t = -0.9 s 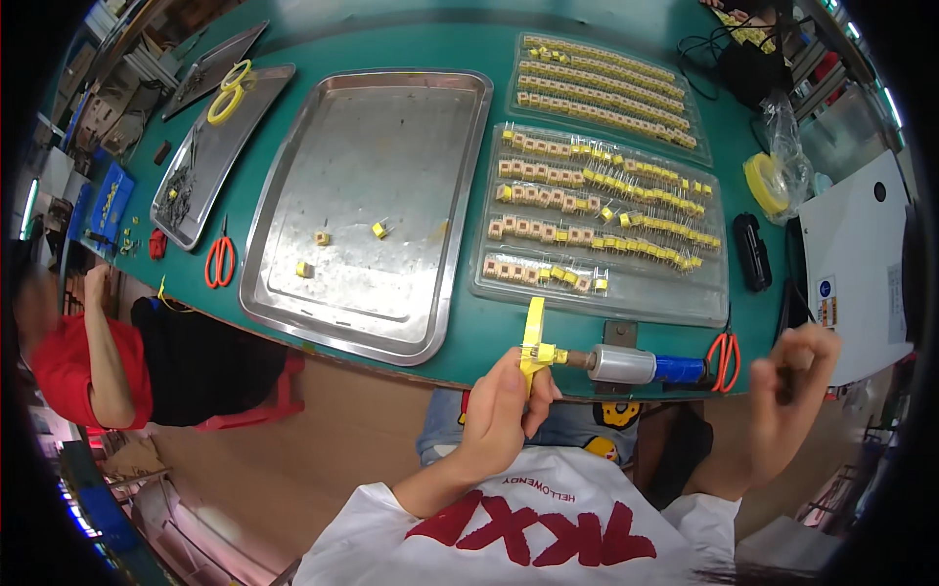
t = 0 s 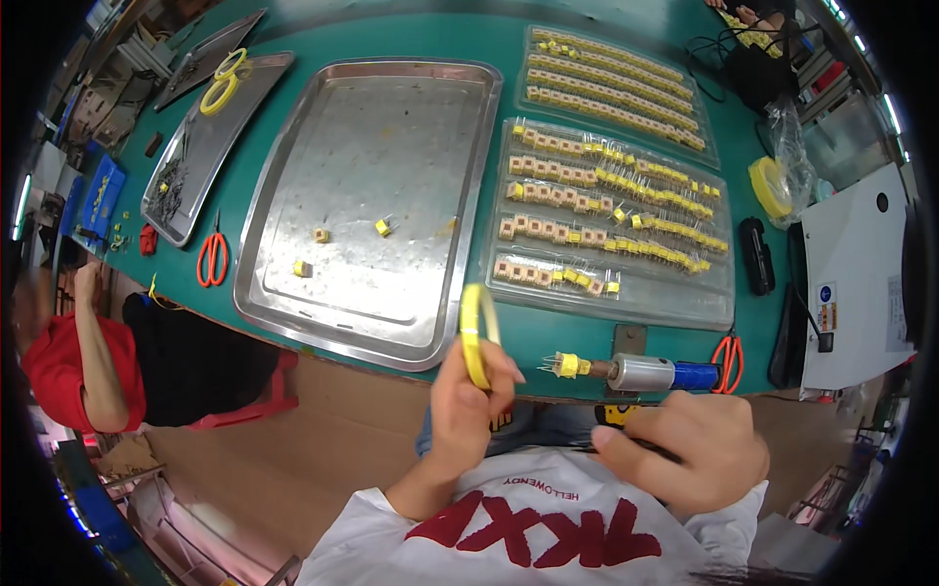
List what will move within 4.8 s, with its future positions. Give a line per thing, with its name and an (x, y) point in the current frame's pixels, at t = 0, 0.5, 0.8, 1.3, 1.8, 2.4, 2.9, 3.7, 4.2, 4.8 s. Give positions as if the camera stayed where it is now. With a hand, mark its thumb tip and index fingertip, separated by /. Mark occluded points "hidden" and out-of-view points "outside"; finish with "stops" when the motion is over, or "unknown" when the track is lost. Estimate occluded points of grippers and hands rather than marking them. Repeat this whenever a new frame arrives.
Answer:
yellow tape roll: (478, 335) (237, 295) (233, 292) (486, 486) (501, 474) (492, 482) (489, 479) (486, 465) (481, 463) (474, 464)
small yellow transformer with pins: (566, 365) (242, 322) (286, 239) (361, 135) stops
small yellow transformer with pins: (612, 289) (612, 289) (613, 286) (678, 362) (583, 473) (581, 459) (580, 447) (554, 448) (558, 427) (560, 417)
small black snips: (650, 447) (685, 413) (703, 393) (729, 360) (648, 451) (624, 431) (620, 429) (610, 430) (605, 419) (591, 414)
left hand: (490, 381)/(515, 371) (244, 316)/(258, 296) (259, 327)/(236, 271) (534, 495)/(543, 443) (574, 466)/(575, 454) (565, 445)/(579, 445) (559, 434)/(573, 431) (551, 436)/(553, 429) (542, 418)/(552, 411) (538, 414)/(552, 408)
right hand: (622, 445)/(624, 428) (685, 294)/(693, 261) (617, 304)/(637, 288) (688, 378)/(690, 362) (605, 478)/(600, 462) (582, 464)/(583, 446) (586, 448)/(579, 436) (568, 459)/(563, 438) (569, 440)/(559, 421) (562, 430)/(556, 412)

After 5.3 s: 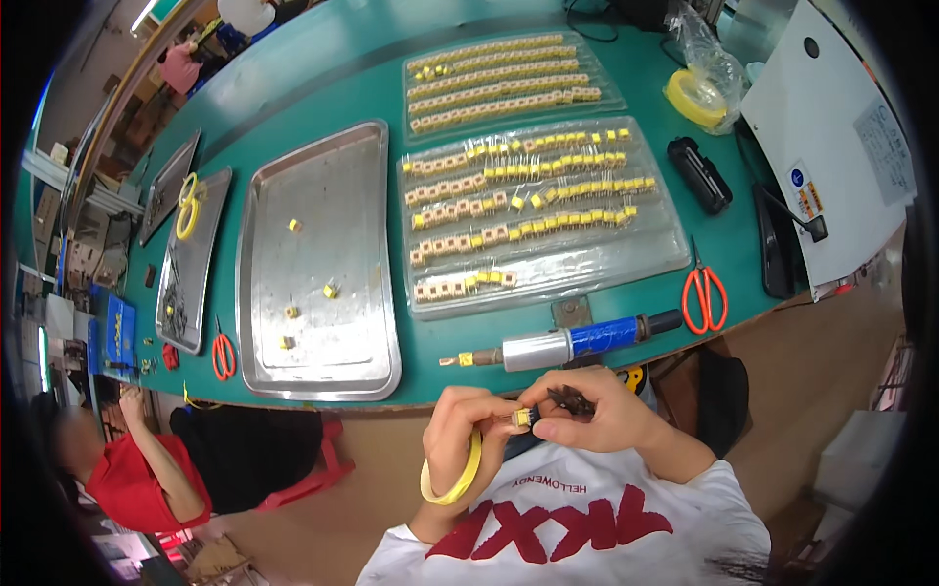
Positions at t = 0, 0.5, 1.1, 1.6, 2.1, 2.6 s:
small yellow transformer with pins: (522, 418) (533, 424) (532, 424) (516, 442) (540, 453) (534, 445)
small black snips: (571, 401) (575, 402) (567, 413) (584, 441) (585, 418) (566, 411)
left hand: (513, 414)/(506, 403) (523, 421)/(516, 411) (527, 424)/(516, 411) (532, 454)/(516, 423) (544, 456)/(537, 436) (532, 438)/(526, 426)
right hand: (535, 431)/(524, 410) (541, 434)/(532, 411) (540, 438)/(530, 411) (547, 439)/(524, 423) (551, 458)/(542, 437) (543, 443)/(533, 420)

